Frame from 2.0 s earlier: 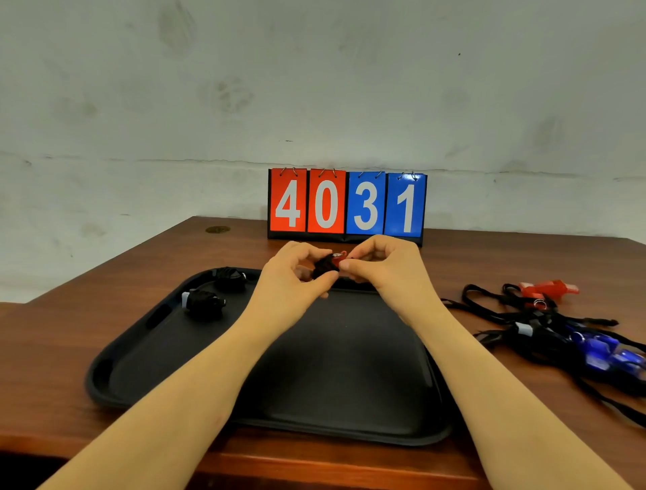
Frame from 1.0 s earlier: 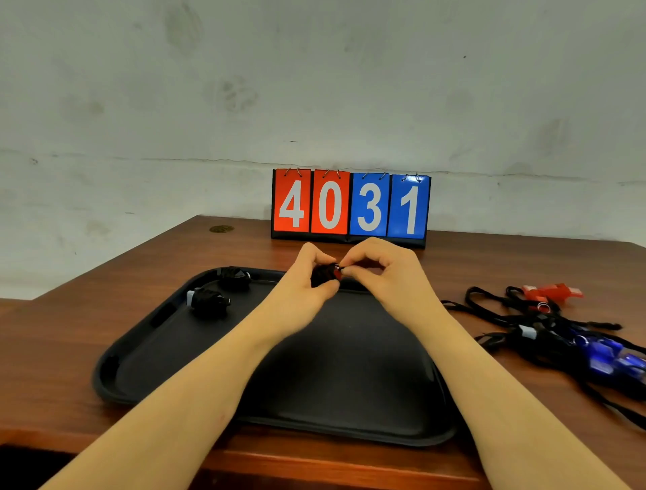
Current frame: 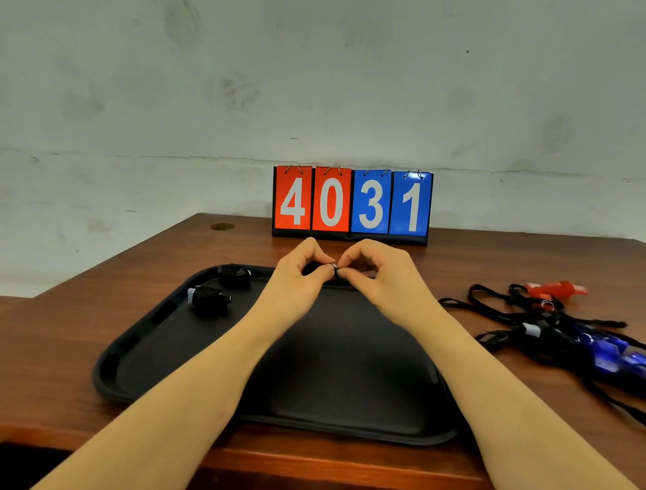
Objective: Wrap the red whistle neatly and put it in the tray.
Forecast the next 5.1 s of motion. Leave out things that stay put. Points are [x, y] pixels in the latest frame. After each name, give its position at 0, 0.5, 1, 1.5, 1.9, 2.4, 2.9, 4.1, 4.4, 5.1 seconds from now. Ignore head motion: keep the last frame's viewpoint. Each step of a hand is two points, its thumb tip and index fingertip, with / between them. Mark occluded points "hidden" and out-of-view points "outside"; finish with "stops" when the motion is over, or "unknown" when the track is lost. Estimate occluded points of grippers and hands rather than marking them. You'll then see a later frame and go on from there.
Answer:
red whistle with black lanyard: [323, 269] [330, 276] [331, 276] [330, 272] [329, 268] [333, 266] [331, 261] [169, 347] [171, 345] [161, 350]
left hand: [334, 263]/[333, 265] [345, 286]/[346, 268] [346, 280]/[343, 265] [341, 278]/[337, 252] [343, 276]/[337, 253] [348, 271]/[348, 255] [346, 263]/[341, 248] [167, 361]/[170, 335] [168, 356]/[174, 328] [252, 318]/[267, 303]
right hand: [338, 268]/[334, 261] [341, 277]/[342, 272] [341, 277]/[341, 270] [341, 273]/[340, 269] [340, 269]/[338, 257] [347, 261]/[346, 255] [349, 253]/[346, 251] [190, 338]/[185, 339] [185, 337]/[182, 335] [313, 324]/[300, 322]

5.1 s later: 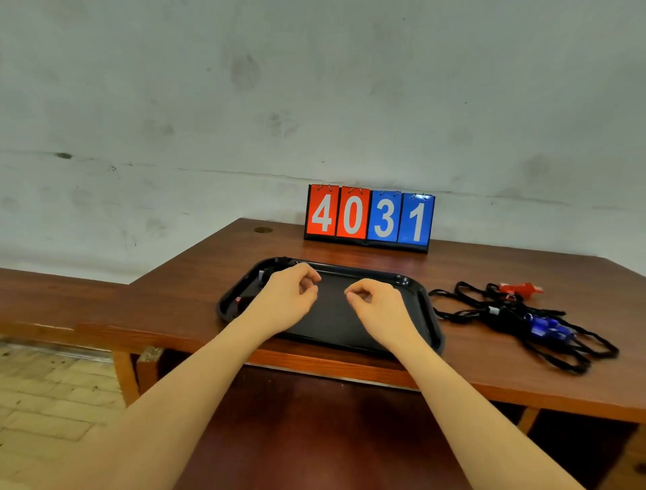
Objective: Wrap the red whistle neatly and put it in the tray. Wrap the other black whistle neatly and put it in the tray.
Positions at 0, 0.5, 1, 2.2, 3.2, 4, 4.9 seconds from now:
black whistle with black lanyard: [503, 313] [500, 312] [498, 310] [401, 261] [369, 244] [366, 241] [385, 272]
left hand: [316, 284]/[323, 276] [446, 298]/[452, 298] [488, 302]/[494, 297] [397, 259]/[398, 252] [355, 242]/[359, 239] [355, 246]/[355, 242] [372, 270]/[374, 260]
right hand: [350, 291]/[342, 291] [486, 298]/[472, 293] [503, 306]/[498, 295] [408, 254]/[404, 259] [410, 235]/[401, 232] [362, 267]/[359, 265] [375, 249]/[374, 244]

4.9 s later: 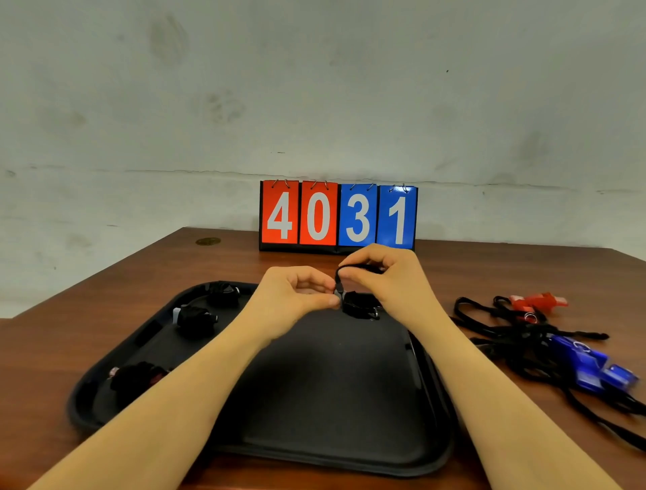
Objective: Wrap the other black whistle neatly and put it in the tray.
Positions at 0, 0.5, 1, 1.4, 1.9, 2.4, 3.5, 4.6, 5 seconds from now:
black whistle with black lanyard: [356, 303] [336, 256] [321, 260] [335, 278] [351, 285] [324, 254] [334, 283] [325, 260] [315, 271]
left hand: [337, 299]/[339, 285] [316, 266]/[318, 253] [306, 264]/[304, 256] [321, 275]/[324, 267] [331, 284]/[336, 273] [308, 262]/[311, 256] [321, 279]/[323, 273] [310, 265]/[312, 260] [305, 268]/[304, 263]
right hand: [340, 268]/[338, 261] [333, 272]/[326, 279] [321, 278]/[317, 291] [343, 255]/[337, 250] [350, 254]/[350, 251] [327, 278]/[322, 288] [344, 257]/[337, 250] [325, 285]/[326, 300] [329, 276]/[324, 278]

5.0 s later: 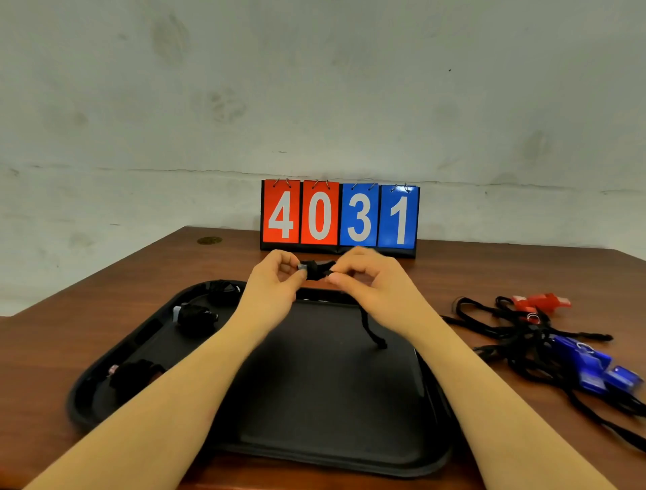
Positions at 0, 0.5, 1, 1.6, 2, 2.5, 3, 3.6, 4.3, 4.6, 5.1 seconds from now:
black whistle with black lanyard: [316, 270] [335, 281] [346, 286] [320, 263] [307, 271] [324, 279] [338, 283] [336, 266] [333, 268] [329, 271] [326, 275]
left hand: [306, 267]/[304, 262] [322, 276]/[323, 272] [330, 282]/[335, 275] [308, 263]/[306, 260] [292, 267]/[290, 261] [312, 274]/[314, 269] [324, 280]/[327, 271] [322, 270]/[323, 264] [324, 264]/[315, 255] [331, 275]/[334, 248] [332, 280]/[331, 257]
right hand: [329, 275]/[325, 277] [345, 260]/[337, 257] [352, 264]/[347, 264] [329, 285]/[320, 290] [329, 287]/[320, 289] [345, 264]/[337, 262] [352, 264]/[344, 261] [352, 265]/[342, 261] [339, 272]/[330, 263] [344, 267]/[338, 263] [342, 269]/[338, 270]

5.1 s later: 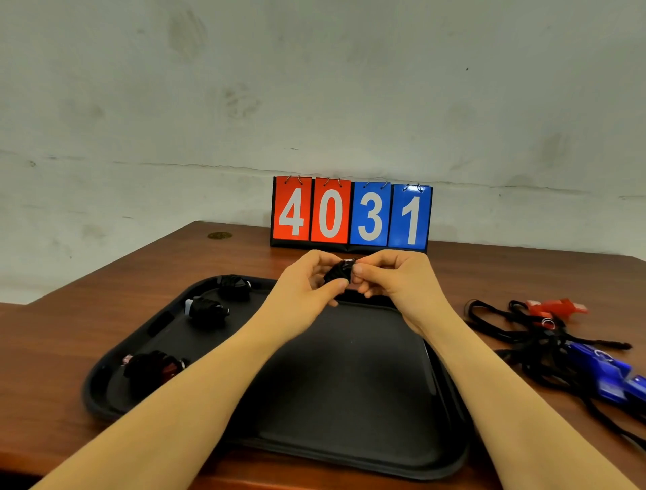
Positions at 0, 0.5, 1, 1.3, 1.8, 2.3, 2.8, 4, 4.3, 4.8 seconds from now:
left hand: [344, 278]/[344, 254] [344, 272]/[344, 256] [345, 272]/[343, 254] [348, 275]/[347, 257] [344, 266]/[344, 254] [341, 261]/[345, 252] [344, 268]/[346, 260] [347, 278]/[343, 265] [349, 284]/[345, 269] [349, 278]/[338, 254]
right hand: [355, 267]/[351, 268] [352, 267]/[351, 255] [354, 261]/[352, 255] [357, 261]/[351, 253] [352, 259]/[352, 248] [351, 262]/[350, 253] [351, 267]/[347, 261] [344, 271]/[345, 268] [348, 269]/[353, 266] [349, 264]/[348, 262]

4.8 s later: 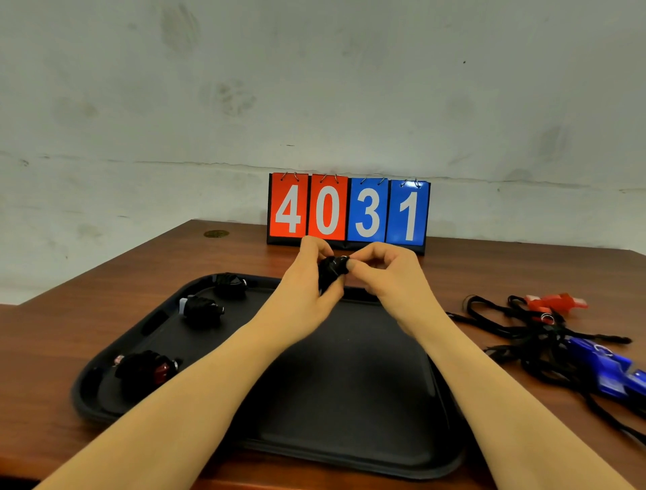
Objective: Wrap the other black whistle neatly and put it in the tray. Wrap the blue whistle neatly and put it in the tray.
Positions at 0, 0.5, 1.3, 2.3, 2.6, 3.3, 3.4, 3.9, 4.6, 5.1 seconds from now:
black whistle with black lanyard: [332, 270] [335, 261] [324, 279] [306, 294] [307, 296] [296, 293] stops
blue whistle with black lanyard: [608, 370] [608, 370] [608, 370] [608, 370] [608, 370] [608, 370] [608, 370] [600, 371] [589, 372] [532, 327]
left hand: [345, 274]/[334, 250] [343, 263]/[341, 246] [329, 279]/[331, 250] [298, 301]/[296, 282] [297, 299]/[295, 283] [329, 300]/[329, 290] [358, 307]/[357, 299] [529, 358]/[533, 363] [609, 390]/[578, 354] [531, 324]/[536, 302]
right hand: [345, 261]/[344, 258] [353, 254]/[352, 257] [341, 272]/[341, 270] [319, 294]/[322, 297] [318, 299]/[322, 300] [374, 301]/[371, 309] [405, 310]/[399, 321] [614, 366]/[569, 343] [600, 369]/[570, 345] [543, 341]/[529, 312]

